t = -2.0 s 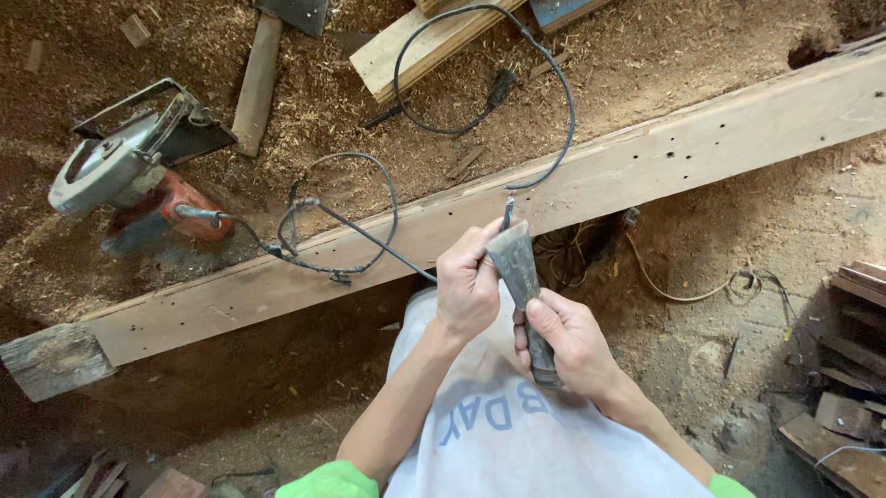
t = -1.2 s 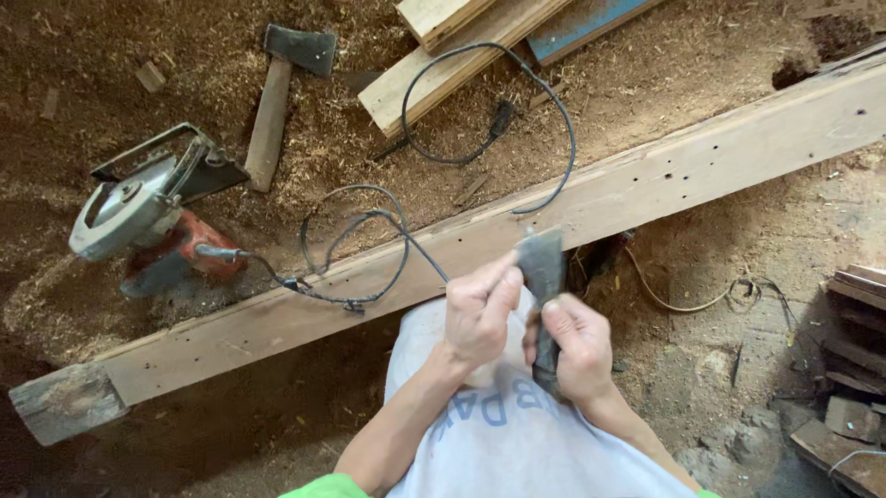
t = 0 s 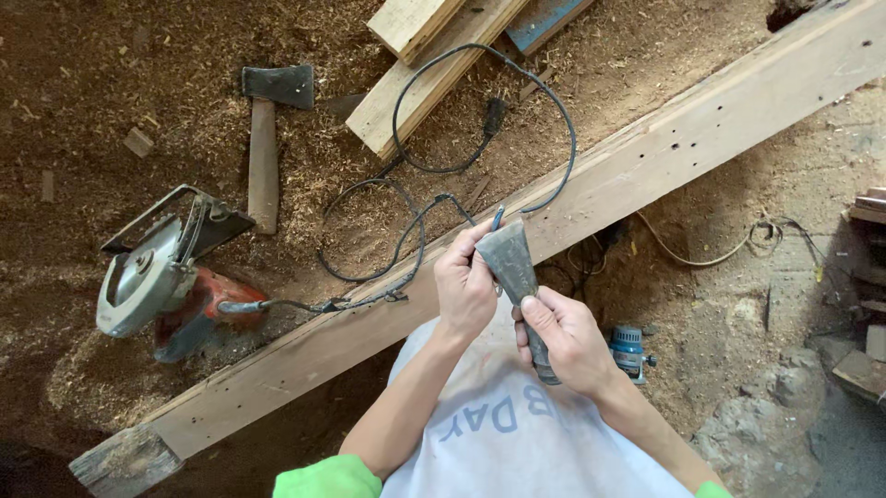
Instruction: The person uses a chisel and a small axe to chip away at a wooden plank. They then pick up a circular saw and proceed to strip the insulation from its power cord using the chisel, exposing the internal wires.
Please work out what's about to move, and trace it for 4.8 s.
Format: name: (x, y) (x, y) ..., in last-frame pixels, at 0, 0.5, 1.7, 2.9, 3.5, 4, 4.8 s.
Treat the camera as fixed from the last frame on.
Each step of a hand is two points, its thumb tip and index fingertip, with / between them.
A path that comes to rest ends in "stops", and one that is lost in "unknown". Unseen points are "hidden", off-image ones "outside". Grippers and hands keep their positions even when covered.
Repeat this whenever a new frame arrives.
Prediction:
wide metal chisel: (523, 293) (530, 292) (538, 280) (633, 179) (525, 262) (532, 253) (495, 161)
black power cord attached to circular saw: (421, 217) (425, 235) (426, 235) (406, 219) (421, 221) (414, 236) (421, 230)
left hand: (487, 240)/(500, 225) (492, 233)/(503, 218) (496, 236)/(517, 250) (466, 223)/(491, 236) (488, 224)/(502, 207) (462, 225)/(481, 211) (483, 222)/(484, 217)
right hand: (530, 300)/(519, 322) (536, 296)/(525, 320) (546, 294)/(534, 311) (654, 174)/(623, 201) (529, 264)/(513, 283) (539, 263)/(535, 280) (500, 211)/(496, 203)

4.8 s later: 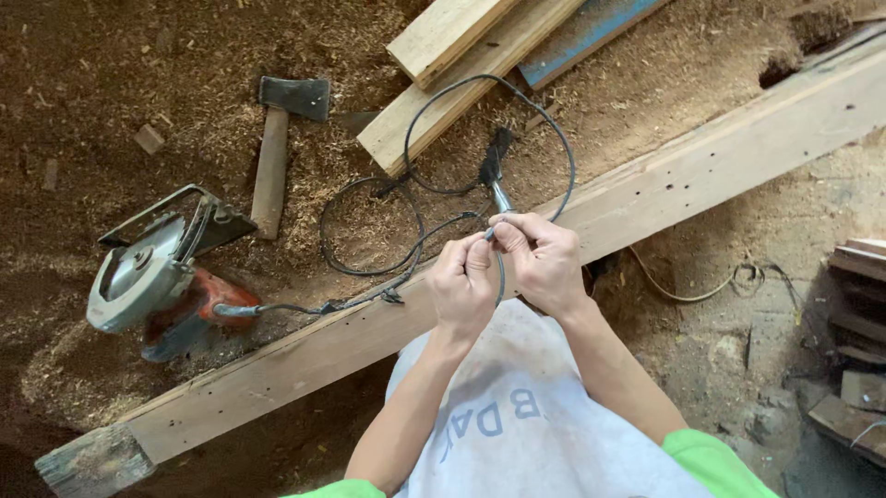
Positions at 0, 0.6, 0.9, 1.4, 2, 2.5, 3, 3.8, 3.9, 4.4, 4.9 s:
black power cord attached to circular saw: (421, 242) (437, 246) (435, 252) (436, 253) (410, 238) (409, 238) (421, 247) (434, 268) (436, 267) (441, 263) (430, 257)
left hand: (482, 239)/(484, 234) (509, 248)/(508, 238) (510, 251)/(516, 256) (513, 253)/(516, 251) (486, 241)/(491, 248) (499, 249)/(503, 250) (513, 246)/(517, 241) (551, 266)/(561, 275) (553, 262)/(561, 274) (543, 253)/(547, 263) (520, 258)/(529, 272)
right hand: (499, 228)/(496, 221) (525, 235)/(528, 235) (551, 253)/(546, 261) (557, 265)/(569, 280) (521, 244)/(517, 225) (520, 247)/(521, 234) (525, 255)/(533, 249) (568, 280)/(576, 281) (571, 279)/(583, 280) (570, 282)/(583, 265) (556, 281)/(568, 281)

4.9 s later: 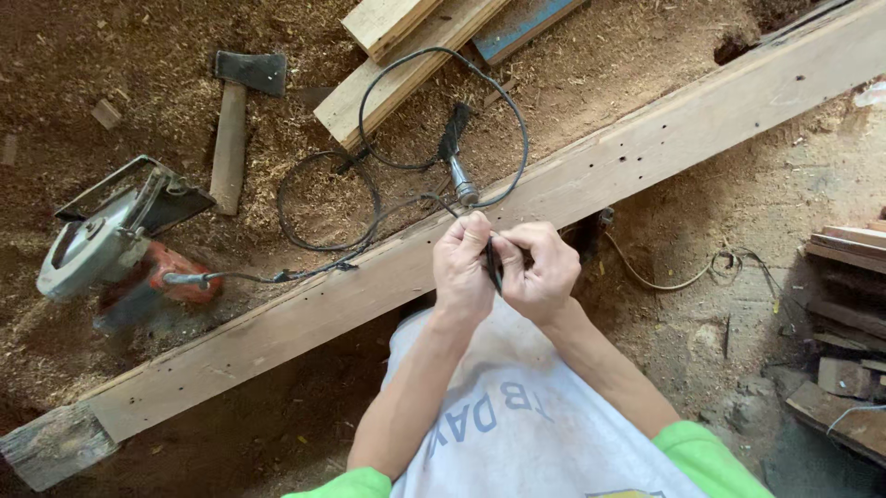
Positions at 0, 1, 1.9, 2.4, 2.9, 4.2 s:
black power cord attached to circular saw: (379, 219) (358, 218) (365, 218) stops
left hand: (473, 222)/(483, 237) (448, 215)/(458, 224) (468, 238)/(464, 253) (457, 245)/(461, 276) (467, 246)/(468, 261) (467, 241)/(463, 227)
right hand: (500, 237)/(510, 235) (495, 211)/(482, 192) (476, 213)/(470, 224) (491, 207)/(479, 228) (474, 221)/(473, 236) (482, 239)/(475, 234)

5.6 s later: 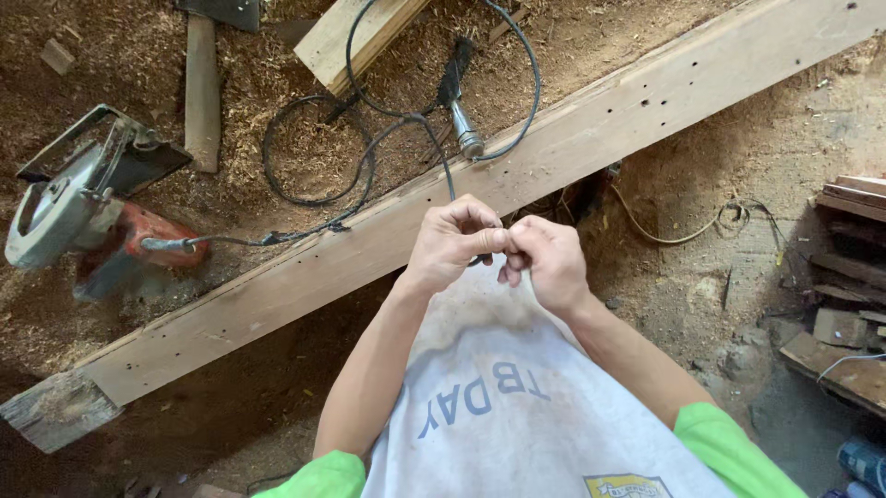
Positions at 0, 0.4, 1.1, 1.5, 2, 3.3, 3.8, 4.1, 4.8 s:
wide metal chisel: (455, 101) (455, 101) (455, 101) (455, 101) (455, 101) (468, 115) (545, 172) (579, 187) (571, 178)
black power cord attached to circular saw: (372, 147) (370, 163) (362, 167) (360, 168) (362, 175) (378, 203) (387, 203) (399, 198) (398, 200)
left hand: (504, 232)/(495, 229) (461, 201)/(465, 211) (442, 180)/(458, 186) (475, 203)/(462, 188) (439, 221)/(447, 207) (432, 202)/(435, 220) (479, 190)/(476, 192) (506, 190)/(503, 188) (500, 176)/(497, 175)
right hand: (520, 227)/(514, 248) (533, 214)/(524, 212) (476, 206)/(478, 200) (488, 192)/(497, 182) (459, 225)/(451, 219) (468, 139)/(485, 120) (540, 214)/(550, 174) (574, 206)/(594, 180) (570, 183)/(592, 158)

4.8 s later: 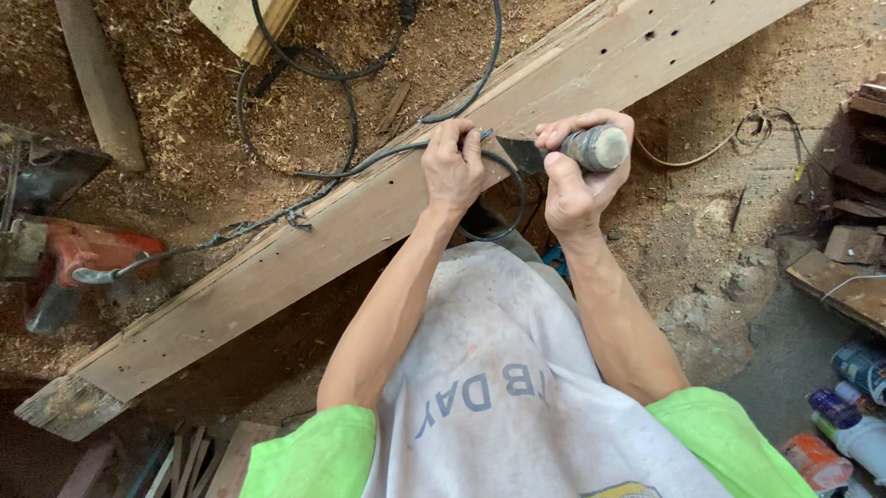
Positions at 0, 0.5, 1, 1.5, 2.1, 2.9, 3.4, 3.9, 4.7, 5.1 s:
wide metal chisel: (556, 151) (531, 141) (505, 139) (471, 135) (501, 124) (553, 97) (525, 123) (500, 126) (517, 60) (369, 54)
black power cord attached to circular saw: (353, 170) (349, 168) (347, 169) (338, 165) (344, 167) (357, 156) (359, 165) (357, 164) (349, 163) (324, 182)
left hand: (475, 129)/(471, 127) (474, 131)/(467, 127) (471, 131)/(463, 130) (475, 132)/(470, 129) (470, 123)/(465, 125) (471, 115)/(467, 118) (464, 111)/(455, 115) (465, 117)/(461, 121) (436, 146)/(443, 144) (389, 177)/(399, 161)
right hand: (557, 154)/(586, 120) (530, 141)/(555, 114) (491, 128)/(519, 114) (460, 123)/(480, 109) (492, 109)/(513, 97) (542, 66)/(568, 61) (511, 105)/(535, 94) (475, 114)/(497, 99) (484, 28)/(503, 20) (334, 86)/(298, 56)

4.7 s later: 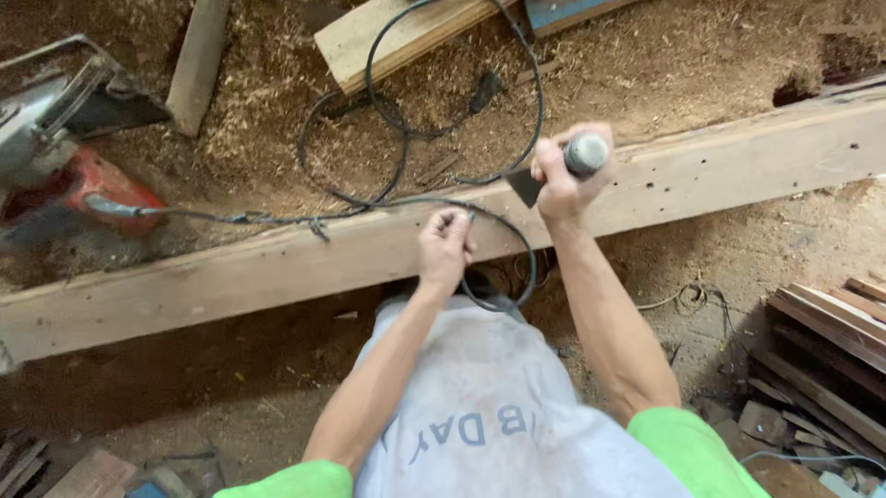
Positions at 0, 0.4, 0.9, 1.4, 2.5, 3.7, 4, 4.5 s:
wide metal chisel: (554, 169) (442, 127) (426, 129) (426, 129) (426, 129) (426, 129) (426, 129) (436, 137)
black power cord attached to circular saw: (383, 203) (371, 207) (370, 197) (384, 206) (388, 194) (316, 222) stops
cut black cord piece with plug: (494, 4) (494, 4) (494, 4) (494, 4) (494, 4) outside (405, 29) (402, 52)
left hand: (463, 212)/(467, 213) (424, 224)/(435, 214) (431, 245)/(433, 234) (469, 271)/(469, 270) (438, 253)/(451, 263) (389, 165)/(396, 155) (374, 172)/(393, 151) (316, 185)/(346, 183)
right hand: (541, 140)/(557, 139) (409, 141)/(394, 111) (441, 245)/(439, 229) (507, 282)/(487, 269) (475, 275)/(464, 286) (481, 148)/(482, 135) (404, 152)/(399, 149) (379, 133)/(392, 136)

